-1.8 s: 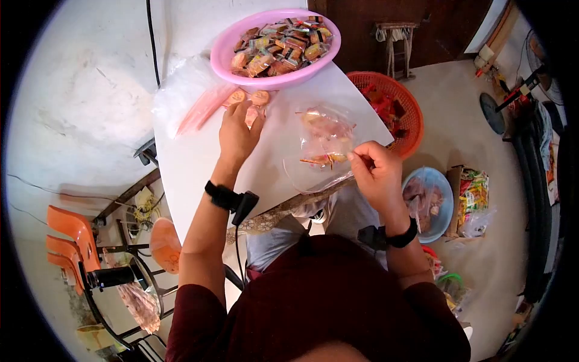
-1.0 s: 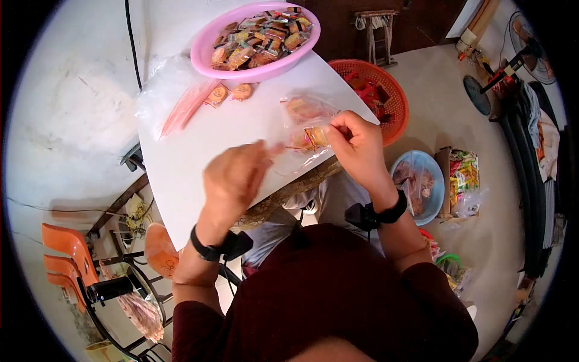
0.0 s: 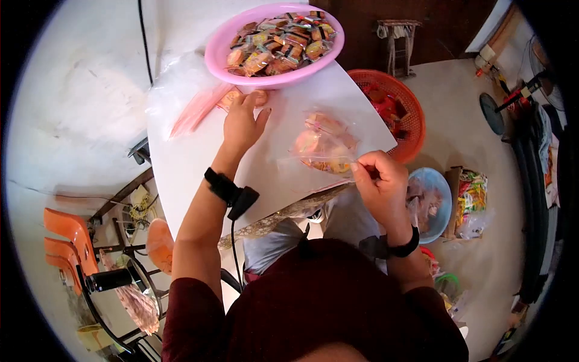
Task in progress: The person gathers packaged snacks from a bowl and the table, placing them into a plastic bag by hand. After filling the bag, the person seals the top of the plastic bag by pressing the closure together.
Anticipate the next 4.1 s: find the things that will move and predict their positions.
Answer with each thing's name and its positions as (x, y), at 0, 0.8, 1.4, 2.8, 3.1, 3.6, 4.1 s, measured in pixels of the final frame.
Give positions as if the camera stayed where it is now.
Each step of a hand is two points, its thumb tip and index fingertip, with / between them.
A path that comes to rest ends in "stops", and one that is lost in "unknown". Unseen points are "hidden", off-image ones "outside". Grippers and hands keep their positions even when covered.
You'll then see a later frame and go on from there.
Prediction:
clear zip bag: (325, 148) (327, 160) (334, 153) (328, 152) (323, 156) (325, 149) (330, 158)
round orange wrapped snack: (259, 97) (256, 121) hidden hidden hidden hidden hidden
round orange wrapped snack: (230, 99) (230, 99) (230, 99) (242, 106) (260, 125) hidden hidden
left hand: (266, 109)/(260, 98) (243, 137)/(243, 128) (331, 182)/(330, 174) (242, 115)/(237, 113) (249, 144)/(244, 134) (322, 157)/(322, 144) (304, 171)/(307, 164)
right hand: (353, 164)/(360, 166) (362, 147)/(364, 146) (345, 179)/(348, 176) (356, 165)/(363, 164) (351, 143)/(358, 147) (347, 147)/(352, 149) (354, 174)/(359, 160)

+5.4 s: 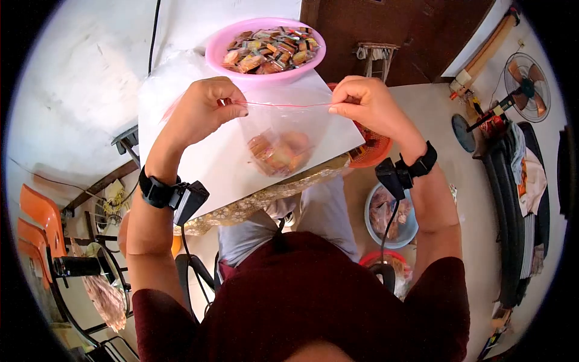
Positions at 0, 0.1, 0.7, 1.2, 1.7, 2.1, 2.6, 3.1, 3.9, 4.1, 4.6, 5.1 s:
clear zip bag: (282, 138) (281, 138) (278, 141) (272, 136) (274, 143) (277, 147) (282, 150) (279, 141) (280, 140) (275, 136) (272, 142) (411, 162)
left hand: (243, 110)/(238, 107) (236, 116)/(233, 110) (229, 115)/(229, 110) (219, 100)/(219, 93) (273, 115)/(265, 82) (276, 119)/(278, 94) (288, 113)/(288, 112) (235, 112)/(236, 109) (229, 105)/(229, 110) (227, 98)/(228, 105) (240, 98)/(238, 104) (300, 134)/(302, 122)
right hand: (333, 109)/(339, 108) (332, 111)/(338, 111) (327, 114)/(329, 111) (322, 110)/(319, 109) (306, 101)/(305, 106) (304, 102)/(304, 107) (299, 109)/(303, 115) (323, 102)/(322, 109) (334, 102)/(330, 112) (336, 106)/(335, 114) (264, 120)/(283, 111) (426, 132)/(428, 132)

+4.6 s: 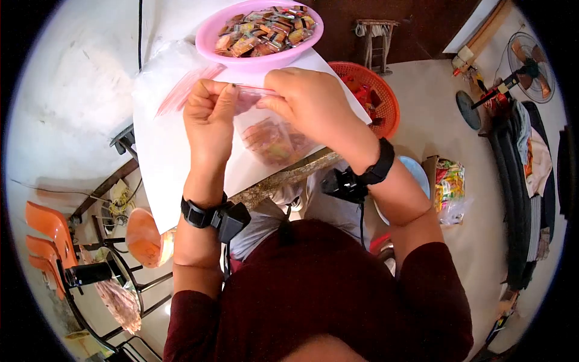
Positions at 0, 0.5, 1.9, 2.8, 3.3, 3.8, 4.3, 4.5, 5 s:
clear zip bag: (271, 129) (424, 144) (401, 178) hidden hidden hidden hidden hidden hidden
round orange wrapped snack: hidden hidden hidden (222, 39) (191, 77) (177, 116) stops
round orange wrapped snack: hidden hidden hidden (220, 41) (220, 41) (214, 42) (214, 38) (201, 59) (207, 112)
left hand: (232, 84)/(230, 91) (302, 118)/(303, 105) (321, 163)/(324, 125) (192, 141)/(173, 127) stops
right hand: (261, 107)/(281, 95) (438, 112)/(440, 112) (417, 164)/(424, 156) (253, 44)/(243, 36) (217, 75)/(217, 67) (198, 46)/(198, 36) (204, 38)/(203, 30) (195, 67)/(187, 65) (220, 83)/(214, 70)

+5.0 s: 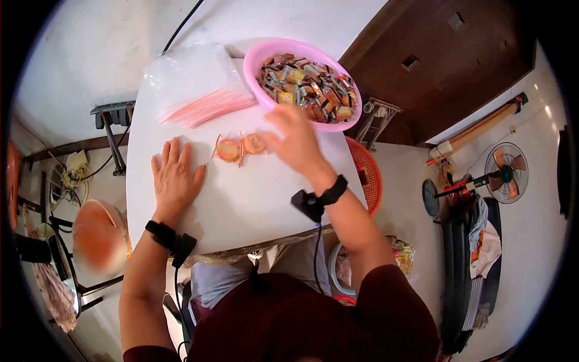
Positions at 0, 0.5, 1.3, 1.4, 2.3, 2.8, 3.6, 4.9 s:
brown snack with black-striped wrapper: hidden (331, 97) (250, 145) (247, 141) stops
square yellow wrapped snack: hidden hidden hidden hidden (344, 119) (267, 161) (258, 170) (258, 170)
square yellow wrapped snack: hidden hidden hidden hidden hidden hidden (345, 109) (276, 176)
right hand: (267, 134)/(268, 118) (328, 103)/(338, 88) (253, 161)/(260, 142) (268, 145)/(276, 127) (339, 116)/(343, 106) (262, 158)/(263, 147) (331, 106)/(336, 97) (316, 109)/(321, 107)

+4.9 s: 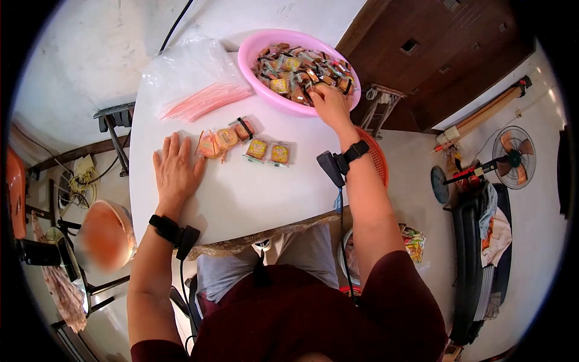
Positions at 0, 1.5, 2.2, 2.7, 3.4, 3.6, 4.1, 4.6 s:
square yellow wrapped snack: (315, 91) (289, 166) stops
square yellow wrapped snack: hidden (318, 86) (297, 146) (292, 141) stops
square yellow wrapped snack: (280, 86) (280, 86) (280, 86) (280, 86) (263, 144) stops
square yellow wrapped snack: hidden hidden hidden hidden hidden hidden (340, 97) (327, 110)
right hand: (312, 95)/(318, 93) (319, 86)/(318, 82) (299, 146)/(305, 145) (288, 90)/(282, 76) (268, 153)/(267, 137) (277, 140)/(281, 129) (334, 100)/(346, 93) (329, 118)/(328, 107)

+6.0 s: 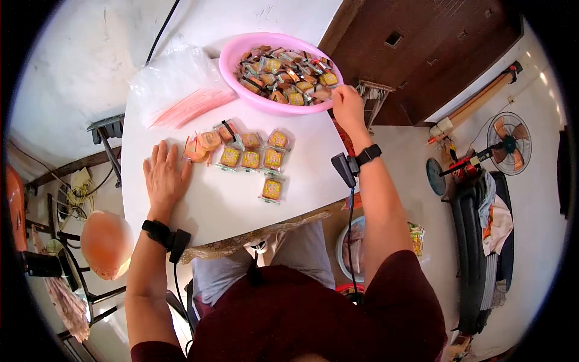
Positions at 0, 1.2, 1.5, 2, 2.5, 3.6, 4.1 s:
square yellow wrapped snack: (251, 159) (247, 157) (221, 155) stops
square yellow wrapped snack: (272, 159) (259, 152) (237, 169) stops
square yellow wrapped snack: (279, 139) (264, 134) (238, 131) stops
square yellow wrapped snack: (251, 140) (251, 140) (214, 135) stops
square yellow wrapped snack: (272, 189) (259, 176) (214, 189) (209, 193) stops
clear zip bag: hidden hidden hidden (176, 88) (178, 74) (338, 133) (327, 157)
left hand: (186, 162)/(171, 146) (183, 160)/(170, 140) (164, 146)/(159, 138) (161, 121)/(158, 117) (139, 95)/(138, 94) (319, 181)/(325, 179) (312, 186)/(313, 184)
right hand: (333, 91)/(335, 92) (255, 192)/(259, 136) (223, 193)/(236, 136) (274, 193)/(283, 173) (278, 192)/(284, 177) (328, 196)/(322, 190) (314, 196)/(308, 198)

